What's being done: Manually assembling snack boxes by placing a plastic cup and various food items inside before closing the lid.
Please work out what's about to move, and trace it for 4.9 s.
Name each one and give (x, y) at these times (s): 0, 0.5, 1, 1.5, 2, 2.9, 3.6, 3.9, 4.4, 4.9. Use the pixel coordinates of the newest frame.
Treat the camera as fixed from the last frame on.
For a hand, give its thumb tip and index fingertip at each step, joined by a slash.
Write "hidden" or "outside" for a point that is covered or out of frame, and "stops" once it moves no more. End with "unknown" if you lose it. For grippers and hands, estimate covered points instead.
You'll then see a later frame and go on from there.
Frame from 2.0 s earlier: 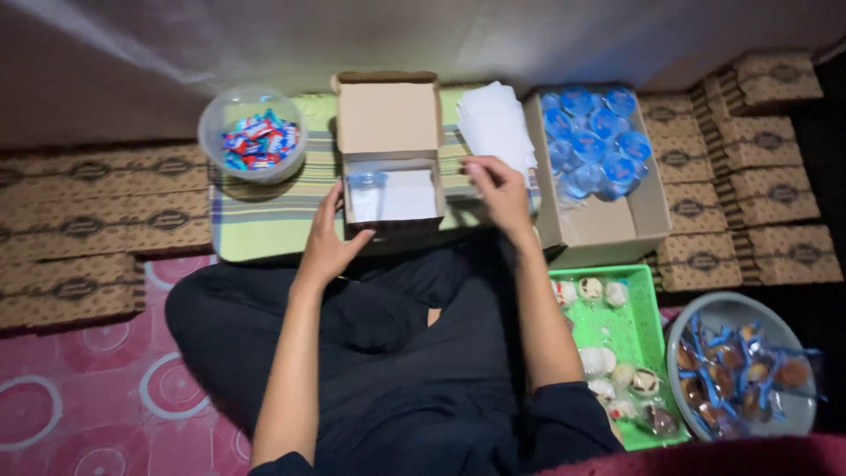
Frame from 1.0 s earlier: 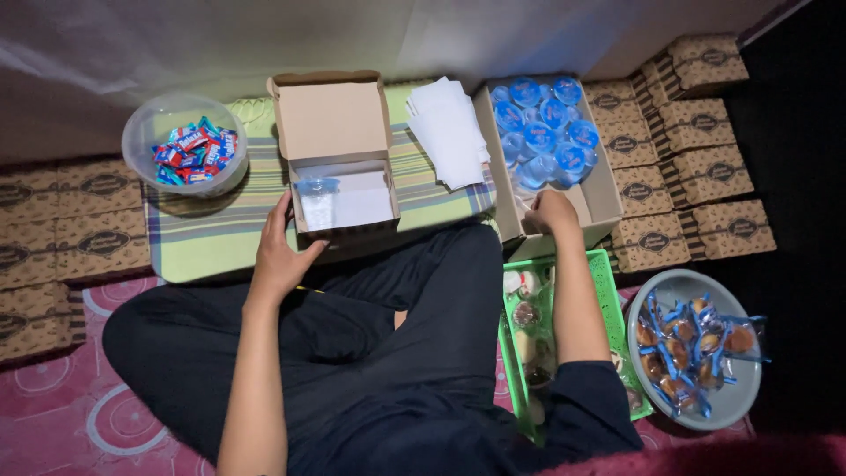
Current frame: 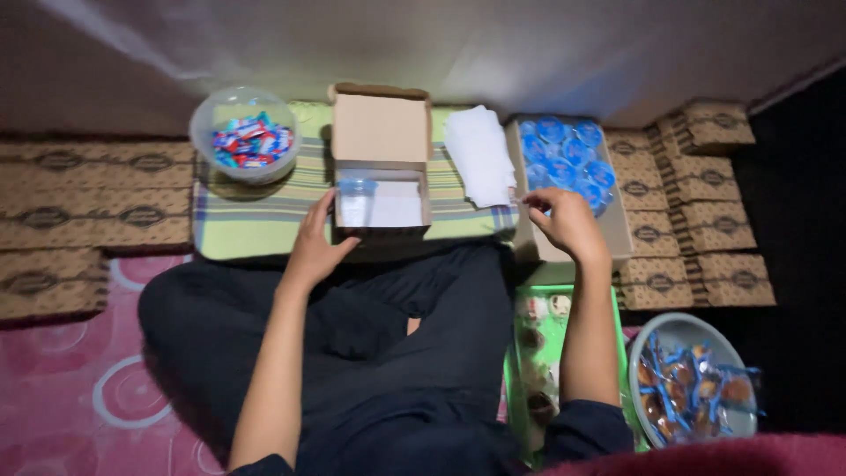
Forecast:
thin clear wrapped straw: (517, 201) (413, 170) (376, 168) hidden hidden hidden hidden hidden hidden hidden
right hand: (535, 214)/(528, 203) (430, 180)/(421, 176) (392, 175)/(386, 175) (392, 175)/(386, 179) (395, 176)/(391, 183) (398, 177)/(394, 182) (401, 178)/(400, 184) (400, 168)/(405, 170) (411, 201)/(408, 189) (396, 190)/(395, 191)

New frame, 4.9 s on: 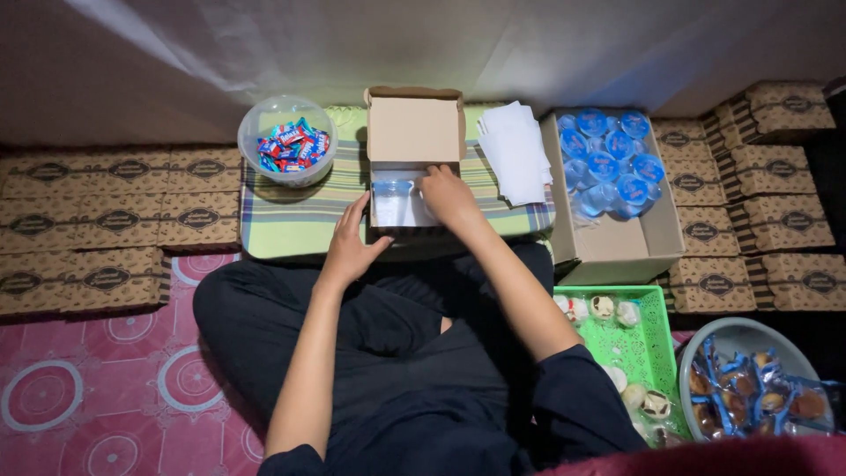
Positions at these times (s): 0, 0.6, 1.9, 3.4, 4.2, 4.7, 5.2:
wrapped green and white cupcake: (628, 312) (628, 312) (646, 316) (510, 257) (526, 263) stops
small teal wrapped candy: hidden hidden hidden (477, 258) (395, 179) hidden hidden
left hand: (390, 237)/(369, 190) (389, 243)/(370, 196) (393, 241)/(369, 198) (487, 273)/(481, 261) (376, 187)/(388, 180) (373, 190)/(385, 185) (394, 192)/(388, 192)
right hand: (430, 190)/(428, 191) (440, 195)/(439, 188) (639, 317)/(659, 317) (527, 256)/(515, 239) (543, 261)/(534, 247) (540, 263)/(529, 250) (539, 263)/(527, 250)

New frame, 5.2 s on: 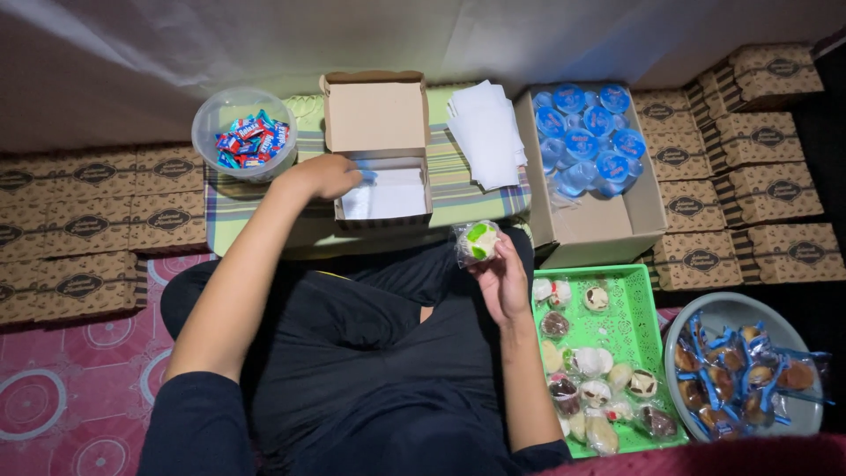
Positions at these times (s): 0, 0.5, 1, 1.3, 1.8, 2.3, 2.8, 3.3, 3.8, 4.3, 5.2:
wrapped green and white cupcake: (480, 242) (476, 243) (456, 232) (428, 224) (404, 215) (396, 191) (399, 192) (395, 186) (393, 183) (392, 196) (387, 207)
left hand: (357, 177)/(354, 177) (362, 175)/(358, 169) (362, 184)/(365, 169) (402, 235)/(397, 204) (379, 230)/(376, 216) (370, 215)/(372, 202) (369, 211)/(373, 183) (373, 211)/(377, 170) (374, 202)/(371, 174) (374, 204)/(382, 175) (370, 202)/(373, 203)
right hand: (501, 241)/(489, 228) (497, 242)/(485, 230) (470, 239)/(478, 219) (443, 230)/(449, 215) (414, 231)/(426, 202) (395, 211)/(393, 175) (405, 206)/(402, 179) (400, 204)/(396, 171) (397, 202)/(396, 166) (402, 208)/(398, 180) (401, 215)/(408, 202)

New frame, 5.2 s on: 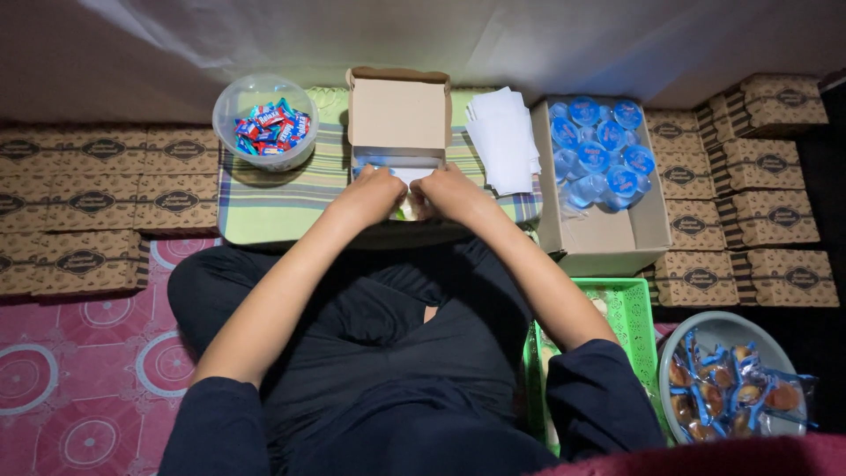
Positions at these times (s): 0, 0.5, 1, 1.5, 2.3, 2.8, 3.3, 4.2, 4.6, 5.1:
vanilla bun in blue and clear packet: hidden hidden hidden hidden (722, 364) (727, 375) (774, 344) (488, 212) (422, 260) (418, 248)
left hand: (392, 201)/(394, 203) (392, 208)/(398, 204) (392, 217)/(398, 208) (390, 219)/(398, 212) (363, 224)/(358, 197) (373, 223)/(363, 197) (369, 228)/(360, 199) (421, 254)/(405, 227) (406, 241)/(409, 219) (389, 232)/(385, 223)
right hand: (420, 217)/(427, 204) (433, 206)/(428, 201) (446, 208)/(434, 199) (448, 210)/(438, 201) (576, 266)/(575, 255) (687, 371)/(687, 366) (749, 356)/(774, 348) (497, 230)/(519, 215) (446, 258)/(449, 271) (448, 239)/(448, 231)

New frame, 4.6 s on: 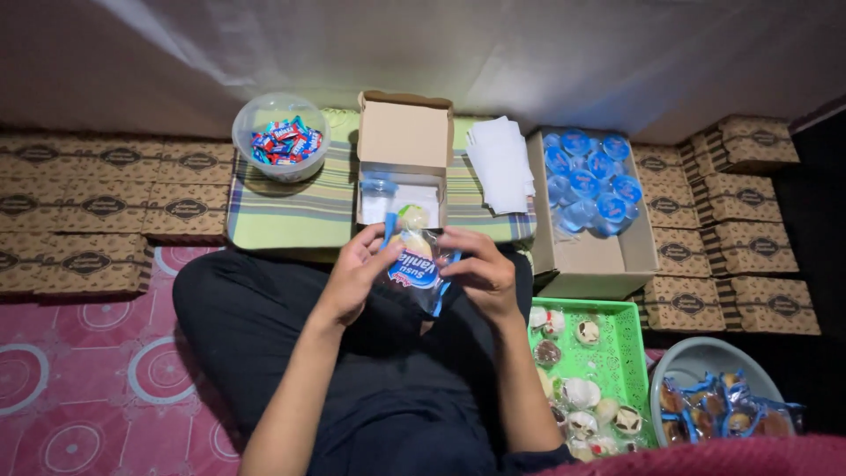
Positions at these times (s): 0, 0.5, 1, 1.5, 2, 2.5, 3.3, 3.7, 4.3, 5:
vanilla bun in blue and clear packet: (415, 262) (412, 252) (417, 254) (409, 272) (400, 211) (417, 181) (419, 185) (416, 182) (412, 185) (406, 185)
left hand: (399, 245)/(403, 225) (383, 236)/(380, 227) (379, 246)/(376, 250) (407, 247)/(407, 247) (378, 202)/(373, 203) (394, 182)/(387, 180) (402, 182)/(403, 168) (408, 197)/(410, 164) (411, 207)/(404, 177) (399, 204)/(407, 173)
right hand: (436, 264)/(439, 276) (439, 246)/(439, 239) (455, 230)/(451, 235) (417, 227)/(416, 218) (430, 215)/(431, 207) (440, 180)/(450, 172) (444, 181)/(441, 166) (434, 194)/(426, 170) (431, 195)/(420, 174) (426, 180)/(422, 175)

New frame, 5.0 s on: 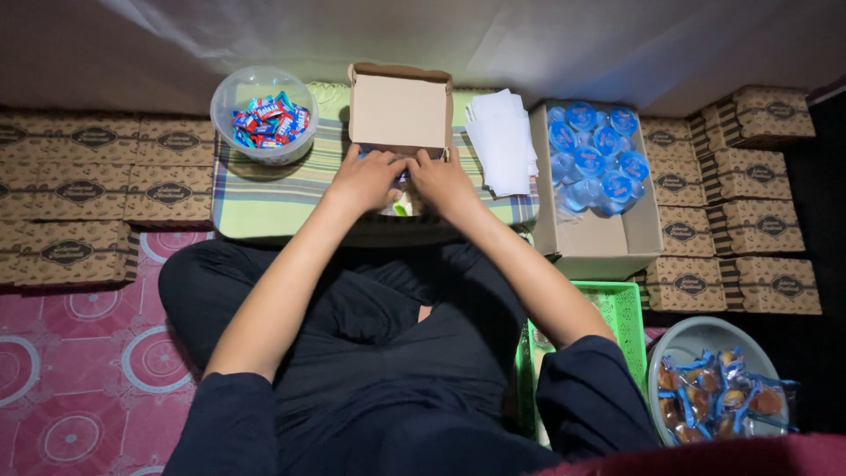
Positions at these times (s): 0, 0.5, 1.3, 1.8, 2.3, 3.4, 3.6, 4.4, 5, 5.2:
brown cardboard snack box with hinged lid: (399, 160) (399, 160) (399, 160) (398, 161) (396, 162) (394, 187) (394, 184) (398, 180) (400, 173) (398, 167)
left hand: (395, 195)/(403, 162) (385, 194)/(396, 167) (386, 179)/(391, 162) (354, 166)/(351, 162) (351, 165)/(351, 161) (355, 165)/(339, 135) (349, 173)/(340, 145) (367, 211)/(357, 169) (376, 217)/(364, 175) (381, 223)/(366, 176)
right hand: (422, 169)/(418, 164) (427, 185)/(413, 163) (428, 173)/(423, 166) (435, 171)/(445, 161) (444, 167)/(445, 163) (440, 166)/(453, 141) (443, 175)/(454, 149) (442, 204)/(443, 170) (429, 222)/(443, 173) (423, 222)/(438, 175)

